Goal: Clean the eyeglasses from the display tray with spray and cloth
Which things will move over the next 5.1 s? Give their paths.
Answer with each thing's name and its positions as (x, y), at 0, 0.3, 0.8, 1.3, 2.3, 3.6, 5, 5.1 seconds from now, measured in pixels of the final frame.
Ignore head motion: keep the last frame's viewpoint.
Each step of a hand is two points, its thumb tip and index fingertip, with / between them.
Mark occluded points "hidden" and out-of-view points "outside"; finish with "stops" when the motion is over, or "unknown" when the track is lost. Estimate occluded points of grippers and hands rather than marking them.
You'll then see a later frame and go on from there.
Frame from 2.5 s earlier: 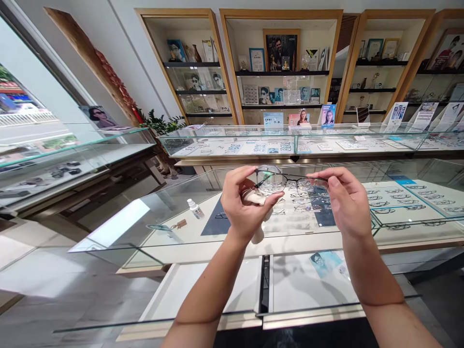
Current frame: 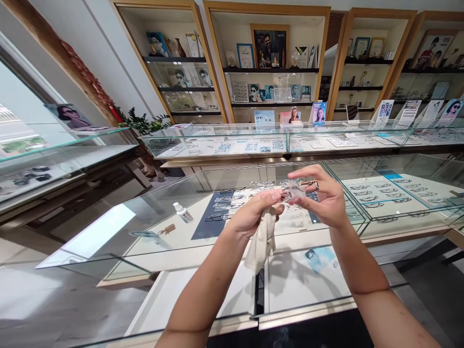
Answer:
dark-framed eyeglasses: (297, 190) (306, 169) (323, 174) (320, 178) (320, 183) stops
round thin metal eyeglasses: hidden hidden (296, 206) (296, 206) (297, 208) (287, 215) stops
cream cleaning cloth: (262, 237) (268, 236) (274, 248) (275, 251) (277, 246) (277, 241) stops
left hand: (284, 192)/(290, 198) (292, 190)/(298, 195) (291, 227)/(287, 229) (289, 230)/(287, 231) (293, 229)/(291, 230) (289, 215)/(284, 219) (285, 215)/(278, 220) (285, 215)/(279, 221)
right hand: (290, 199)/(289, 197) (299, 185)/(299, 173) (321, 176)/(321, 174) (318, 180)/(319, 175) (298, 211)/(301, 206) (290, 216)/(286, 219) (286, 214)/(287, 217) (286, 215)/(288, 216)

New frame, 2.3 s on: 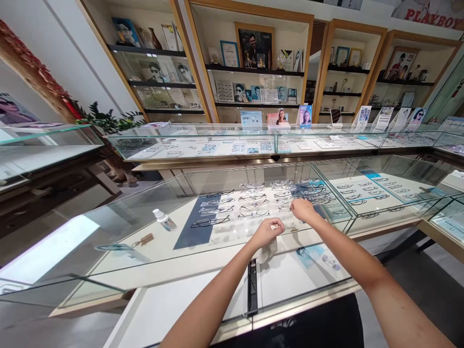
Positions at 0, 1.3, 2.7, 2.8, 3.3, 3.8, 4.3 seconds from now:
round thin metal eyeglasses: (288, 208) (279, 215) (277, 217) (277, 218) (289, 217) (289, 205) (294, 197)
cream cleaning cloth: (268, 247) (269, 243) (268, 241) (267, 241) (252, 231) (254, 215) (270, 226)
left hand: (284, 229)/(282, 231) (280, 216)/(274, 220) (276, 216)/(269, 221) (276, 216)/(270, 222) (261, 208)/(260, 208) (260, 208)/(258, 206) (281, 218)/(279, 221)
right hand: (289, 211)/(291, 206) (281, 217)/(277, 220) (277, 215)/(278, 218) (278, 215)/(279, 217) (286, 211)/(291, 214) (292, 199)/(294, 204) (294, 199)/(295, 203)

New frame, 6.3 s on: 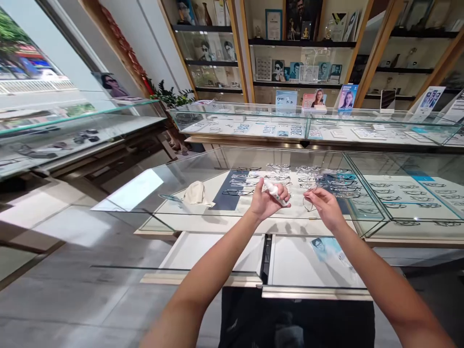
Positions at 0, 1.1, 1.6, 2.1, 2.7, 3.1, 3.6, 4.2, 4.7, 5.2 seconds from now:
round thin metal eyeglasses: (309, 195) (301, 201) (305, 200) (316, 191) (316, 190) (316, 190) (320, 187) (320, 165) (326, 153) (331, 154)
cream cleaning cloth: (195, 194) (195, 194) (195, 194) (195, 194) (195, 194) (196, 191) (184, 162) (266, 168) (286, 166) (299, 184)
small white spray bottle: (273, 190) (283, 201) (281, 196) (209, 173) (213, 176) stops
left hand: (265, 173)/(276, 193) (293, 199)/(285, 207) (288, 195)/(281, 198) (218, 175)/(214, 173) (219, 179)/(213, 174) (212, 185)/(209, 182) (197, 171)/(182, 159) (271, 154)/(263, 157) (292, 149)/(279, 167) (287, 163)/(281, 180)
right hand: (310, 194)/(311, 196) (300, 201)/(301, 205) (305, 198)/(306, 201) (316, 190)/(317, 193) (315, 191)/(317, 193) (316, 190)/(317, 193) (318, 188)/(320, 190) (322, 170)/(322, 172) (334, 151)/(330, 158) (333, 156)/(332, 164)

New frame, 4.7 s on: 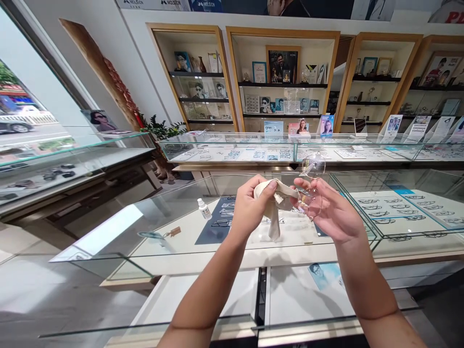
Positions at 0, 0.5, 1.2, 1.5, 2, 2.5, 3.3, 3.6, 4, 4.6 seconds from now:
round thin metal eyeglasses: (310, 181) (315, 182) (308, 185) (299, 192) (301, 188) (298, 195) (298, 191) (290, 196) (292, 192) (304, 186)
cream cleaning cloth: (273, 201) (288, 214) (279, 218) (278, 227) (272, 212) (268, 213) (269, 219) (279, 226) (281, 223) (290, 216)
left hand: (280, 179)/(269, 195) (277, 191)/(272, 207) (276, 188)/(273, 198) (282, 192)/(275, 199) (269, 180)/(261, 189) (267, 180)/(256, 189) (270, 187)/(258, 196) (278, 193)/(266, 202) (283, 200)/(277, 208) (285, 191)/(280, 193)
right hand: (316, 180)/(314, 185) (316, 183)/(317, 190) (309, 190)/(309, 195) (301, 195)/(299, 199) (303, 191)/(302, 196) (298, 199)/(295, 200) (299, 197)/(296, 195) (289, 196)/(292, 202) (288, 196)/(291, 198) (300, 191)/(300, 194)

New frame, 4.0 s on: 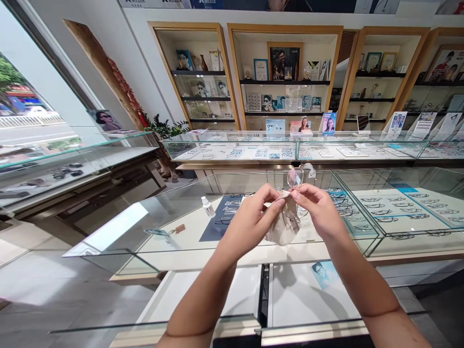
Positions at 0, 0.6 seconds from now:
round thin metal eyeglasses: (294, 190) (306, 185)
cream cleaning cloth: (283, 220) (292, 214)
left hand: (285, 199)/(279, 207) (287, 190)/(282, 191)
right hand: (290, 194)/(293, 196) (302, 190)/(302, 193)

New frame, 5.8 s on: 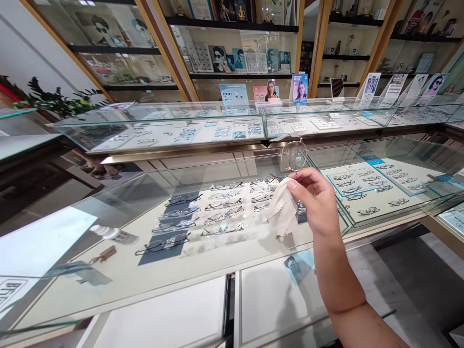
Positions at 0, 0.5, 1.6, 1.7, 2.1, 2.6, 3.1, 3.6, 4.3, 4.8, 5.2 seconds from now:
round thin metal eyeglasses: (292, 173) (268, 188) (234, 201) (234, 200) (228, 195) (212, 238) (218, 223) (223, 220) (225, 214) (227, 209) (225, 206)
cream cleaning cloth: (282, 208) (268, 235) (241, 244) (239, 243) (231, 247) (216, 279) (225, 269) (220, 283) (208, 243) (224, 236) (225, 238)
right hand: (286, 180)/(290, 178) (261, 200)/(267, 195) (237, 215)/(245, 207) (235, 212)/(245, 206) (227, 212)/(242, 205) (208, 265)/(210, 251) (211, 245)/(226, 236) (220, 239)/(240, 232) (220, 230)/(236, 226) (220, 217)/(241, 217) (224, 218)/(242, 221)

